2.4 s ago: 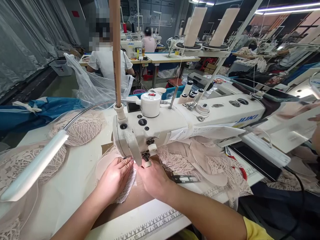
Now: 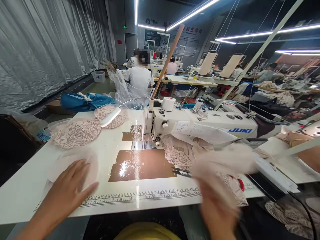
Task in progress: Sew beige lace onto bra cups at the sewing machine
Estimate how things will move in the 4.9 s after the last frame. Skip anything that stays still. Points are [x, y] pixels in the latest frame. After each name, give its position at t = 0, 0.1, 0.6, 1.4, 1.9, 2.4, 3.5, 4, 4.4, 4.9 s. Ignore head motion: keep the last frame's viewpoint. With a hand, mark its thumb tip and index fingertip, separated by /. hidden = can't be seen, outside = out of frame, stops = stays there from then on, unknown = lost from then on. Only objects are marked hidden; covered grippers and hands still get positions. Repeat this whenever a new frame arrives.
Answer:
beige lace bra cup: hidden [129, 186] [132, 196] [131, 207] [128, 198] [144, 191] [131, 203] [136, 203] [102, 172] [127, 160]
left hand: [97, 186]/[96, 166] [116, 205]/[122, 177] [106, 212]/[130, 185] [115, 193]/[119, 185] [110, 187]/[127, 177] unknown

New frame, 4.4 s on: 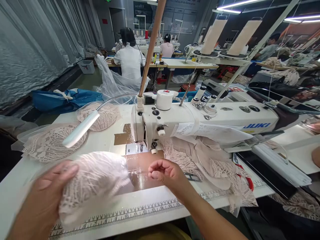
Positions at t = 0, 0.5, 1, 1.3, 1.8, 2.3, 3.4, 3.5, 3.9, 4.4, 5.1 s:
beige lace bra cup: [94, 183] [123, 164] [123, 166] [124, 161] [123, 157] [120, 155] [127, 192] [127, 192] [131, 193] [126, 180] [120, 171]
left hand: [84, 171]/[84, 166] [141, 166]/[143, 174] [139, 161]/[143, 157] [139, 157]/[142, 155] [136, 154]/[138, 156] [126, 160]/[135, 153] [124, 150]/[121, 151] [125, 155]/[125, 154] [139, 167]/[144, 159] [136, 159]/[143, 152] [136, 167]/[134, 173]
right hand: [151, 174]/[150, 170] [151, 162]/[145, 166] [147, 162]/[142, 160] [148, 160]/[142, 154] [150, 161]/[142, 154] [151, 163]/[141, 158] [149, 169]/[145, 171] [150, 169]/[145, 172] [150, 166]/[144, 162] [148, 159]/[143, 157] [153, 162]/[147, 163]

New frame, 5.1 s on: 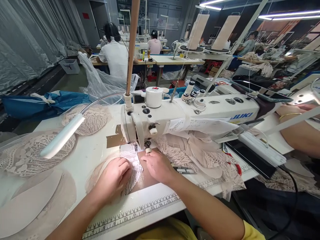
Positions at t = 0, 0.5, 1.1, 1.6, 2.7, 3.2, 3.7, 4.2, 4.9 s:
beige lace bra cup: [115, 175] [112, 175] [112, 175] [112, 175] [110, 157] [109, 152] [108, 154] [118, 173] [118, 168]
left hand: [131, 168]/[130, 175] [130, 176]/[136, 174] [131, 177]/[141, 172] [128, 175]/[138, 164] [129, 159]/[138, 155] [130, 154]/[138, 153] [123, 155]/[127, 150] [131, 162]/[135, 161] [128, 162]/[137, 155]
right hand: [149, 161]/[142, 163] [155, 180]/[144, 178] [153, 177]/[142, 175] [153, 178]/[147, 178] [146, 162]/[139, 160] [146, 159]/[136, 153] [144, 156]/[137, 155] [146, 156]/[140, 153] [144, 158]/[137, 155]

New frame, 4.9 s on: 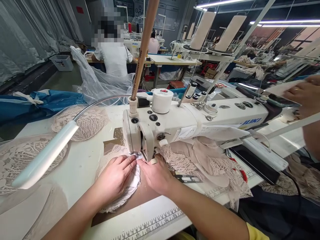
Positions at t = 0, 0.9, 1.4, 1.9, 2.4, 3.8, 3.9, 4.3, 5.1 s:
beige lace bra cup: [118, 179] [117, 168] [115, 166] [114, 166] [111, 164] [109, 166] [109, 166] [109, 166] [103, 156]
left hand: [128, 171]/[138, 162] [132, 167]/[136, 166] [132, 172]/[137, 165] [132, 171]/[138, 165] [134, 172]/[138, 163] [131, 169]/[134, 172] [133, 171]/[134, 171] [135, 172]/[139, 167] [127, 159]/[131, 157]
right hand: [146, 166]/[138, 163] [146, 168]/[139, 165] [145, 164]/[139, 161] [146, 168]/[138, 165] [146, 166]/[138, 161] [139, 165]/[140, 168] [140, 166]/[141, 170] [145, 171]/[140, 172] [145, 167]/[135, 163]

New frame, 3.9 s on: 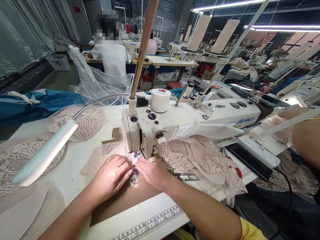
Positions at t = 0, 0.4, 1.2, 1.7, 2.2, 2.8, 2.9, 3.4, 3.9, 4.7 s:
beige lace bra cup: [22, 215] [22, 215] [22, 215] [22, 215] outside [126, 200] [124, 198] [128, 197] [125, 194] [116, 187]
beige lace bra cup: [107, 165] [107, 165] [102, 155] [96, 152] [91, 154] stops
left hand: [132, 170]/[133, 170] [133, 171]/[138, 167] [125, 158]/[130, 156] [111, 153]/[116, 146] outside [125, 171]/[128, 160] [122, 165]/[124, 156] [126, 164]/[128, 163] [132, 172]/[135, 160] [131, 173]/[138, 167]
right hand: [138, 165]/[140, 170] [144, 170]/[139, 171] [143, 166]/[134, 162] [144, 165]/[133, 164] [144, 166]/[136, 168] [139, 183]/[140, 186] [139, 181]/[141, 186] [141, 172]/[140, 171] [139, 171]/[138, 165] [146, 166]/[141, 168]

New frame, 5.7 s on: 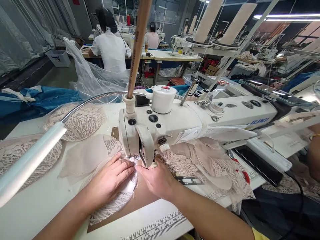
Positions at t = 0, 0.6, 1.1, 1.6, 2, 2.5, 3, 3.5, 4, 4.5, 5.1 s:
beige lace bra cup: [114, 189] [114, 188] [114, 186] [116, 184] [115, 182] [115, 177] [114, 172] [114, 167] stops
left hand: [126, 175]/[138, 170] [127, 171]/[136, 166] [126, 171]/[134, 171] [126, 171]/[136, 168] [126, 170]/[135, 167] [128, 169]/[136, 167] [125, 166]/[133, 162] [124, 172]/[123, 178] [125, 183]/[119, 185] [116, 190]/[113, 193] [125, 178]/[136, 168]
right hand: [146, 171]/[137, 168] [146, 168]/[136, 164] [146, 174]/[140, 174] [145, 171]/[136, 165] [145, 167]/[137, 161] [146, 170]/[137, 166] [144, 167]/[136, 164] [145, 168]/[139, 167] [147, 172]/[137, 172] [149, 173]/[137, 170] [147, 173]/[137, 170]

